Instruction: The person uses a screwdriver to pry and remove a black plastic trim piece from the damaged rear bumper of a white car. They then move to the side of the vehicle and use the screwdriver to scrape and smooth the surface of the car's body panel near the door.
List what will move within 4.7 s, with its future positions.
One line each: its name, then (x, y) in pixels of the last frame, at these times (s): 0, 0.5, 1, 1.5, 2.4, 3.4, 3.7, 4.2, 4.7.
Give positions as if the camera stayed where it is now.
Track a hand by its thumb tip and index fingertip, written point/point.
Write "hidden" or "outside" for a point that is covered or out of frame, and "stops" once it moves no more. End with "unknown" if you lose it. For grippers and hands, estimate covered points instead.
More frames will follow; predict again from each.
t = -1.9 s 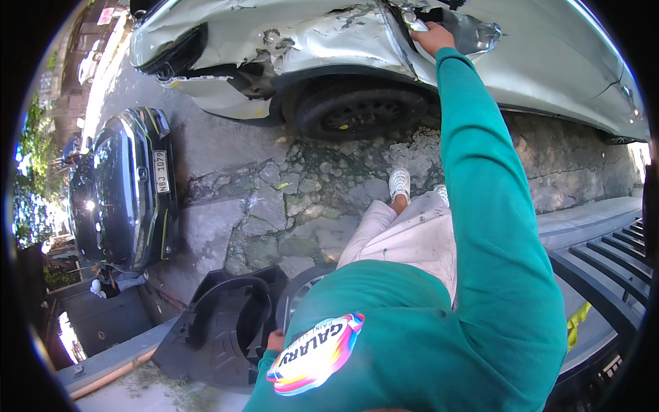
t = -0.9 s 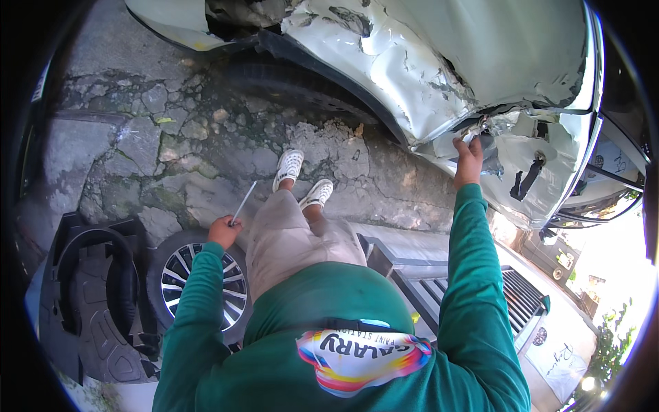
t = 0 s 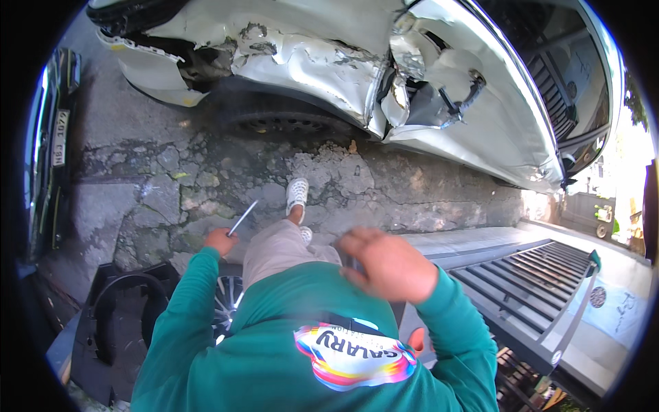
screwdriver with clear handle: (239, 222) (256, 199) (254, 195) (358, 206) (464, 293) (506, 282) hidden hidden (556, 311)
left hand: (236, 240)/(234, 236) (245, 216)/(242, 209) (248, 217)/(244, 208) (349, 229)/(348, 220) unknown
right hand: (350, 274)/(345, 247) outside (395, 395)/(399, 376) (387, 281)/(391, 261) (421, 309)/(435, 288) (461, 325)/(485, 294) unknown

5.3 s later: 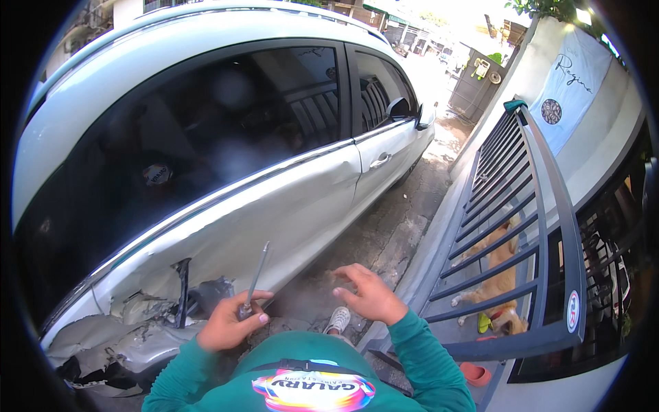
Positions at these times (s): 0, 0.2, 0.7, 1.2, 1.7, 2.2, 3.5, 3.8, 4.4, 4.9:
screwdriver with clear handle: (253, 284) (275, 255) (325, 201) (336, 178) (357, 135) (378, 108) (378, 113) (375, 114) (369, 136) (412, 161)
white front car door: (389, 142) (389, 142) (389, 142) (380, 143) (406, 159) (406, 153) (404, 145) (402, 148) (389, 147) (386, 144)
left hand: (263, 319)/(267, 298) (292, 276)/(293, 266) (337, 218)/(335, 213) (344, 191)/(344, 186) (377, 152)/(372, 138) (399, 123)/(385, 116) (404, 131)/(396, 128) (401, 130)/(395, 128) (384, 144)/(378, 130) (415, 169)/(413, 169)
right hand: (337, 293)/(339, 275) (364, 242)/(368, 231) (366, 183)/(373, 165) (368, 180)/(370, 173) (412, 202)/(409, 188) (407, 196)/(403, 184) (392, 175)/(397, 166) (393, 176)/(395, 166) (414, 180)/(415, 170) (425, 176)/(419, 172)

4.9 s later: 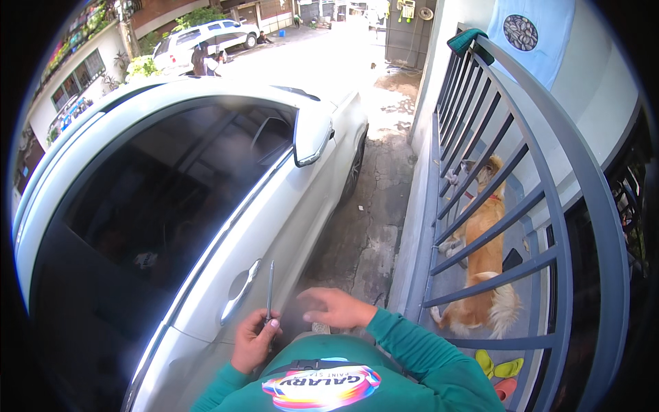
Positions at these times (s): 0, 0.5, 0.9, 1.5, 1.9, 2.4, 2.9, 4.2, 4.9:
screwdriver with clear handle: (270, 303) (312, 229) (324, 227) (340, 209) (348, 200) (355, 192) (351, 193) (342, 200) (340, 200)
left hand: (276, 324)/(277, 317) (312, 236)/(316, 237) (325, 230)/(325, 233) (342, 221)/(339, 224) (358, 214)/(354, 215) (363, 189)/(360, 193) (353, 189)/(349, 193) (345, 199)/(343, 201) (344, 201)/(341, 203)
right hand: (306, 318)/(301, 300) (335, 246)/(334, 233) (382, 215)/(384, 216) (395, 180)/(397, 180) (388, 154)/(388, 156) (380, 141)/(377, 143) (393, 134)/(391, 136) (384, 147)/(382, 149) (369, 170)/(370, 175)

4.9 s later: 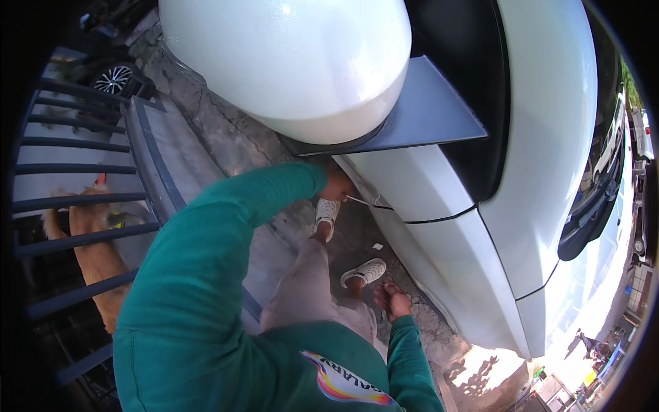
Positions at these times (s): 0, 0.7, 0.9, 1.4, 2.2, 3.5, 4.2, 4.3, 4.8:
screwdriver with clear handle: (352, 198) (367, 228) (366, 228) (358, 228) (360, 223) (358, 200) (374, 242) (365, 234) (368, 216)
left hand: (344, 201)/(349, 199) (365, 237)/(364, 232) (365, 237)/(366, 232) (352, 246)/(352, 239) (359, 232)/(360, 225) (345, 204)/(349, 203) (375, 249)/(374, 244) (365, 244)/(366, 239) (368, 225)/(368, 220)
right hand: (388, 285)/(383, 282) (399, 312)/(396, 308) (401, 311)/(398, 307) (414, 330)/(411, 325) (420, 324)/(417, 320) (407, 315)/(405, 311) (399, 310)/(397, 306) (399, 310)/(398, 306) (409, 311)/(407, 309)

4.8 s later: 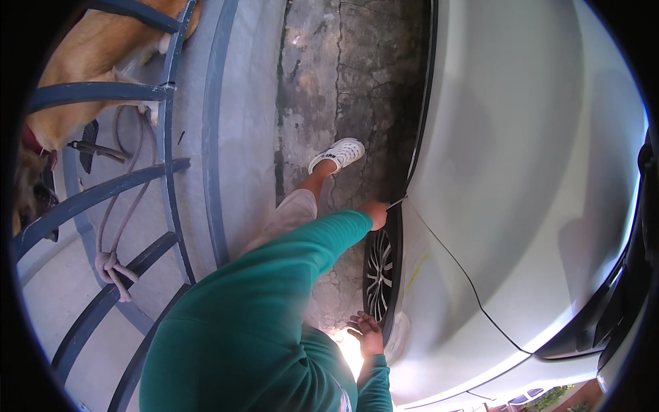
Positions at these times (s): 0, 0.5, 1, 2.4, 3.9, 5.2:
screwdriver with clear handle: (389, 206) (402, 198) (392, 198) hidden (377, 198) (393, 185)
left hand: (383, 214)/(384, 208) (390, 201)/(391, 199) (378, 207)/(381, 202) (427, 132)/(428, 138) (380, 193)/(378, 191) (396, 175)/(395, 177)
right hand: (360, 320)/(358, 314) (361, 318)/(359, 313) (362, 312)/(358, 307) (370, 297)/(364, 294) (358, 313)/(355, 305) (357, 328)/(355, 316)

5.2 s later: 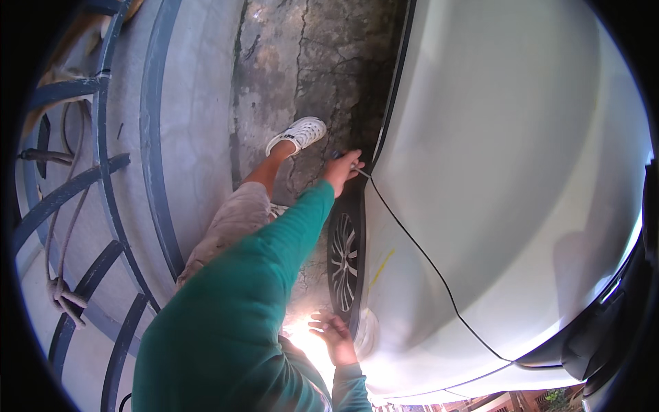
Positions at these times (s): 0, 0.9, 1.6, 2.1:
screwdriver with clear handle: (354, 168) (337, 180) (345, 188) (342, 199)
left hand: (358, 157)/(356, 159) (346, 178)/(347, 177) (348, 201)/(355, 184) (362, 190)/(368, 186)
right hand: (323, 325)/(320, 312) (328, 292)/(324, 279) (330, 300)/(325, 287) (329, 303)/(325, 291)

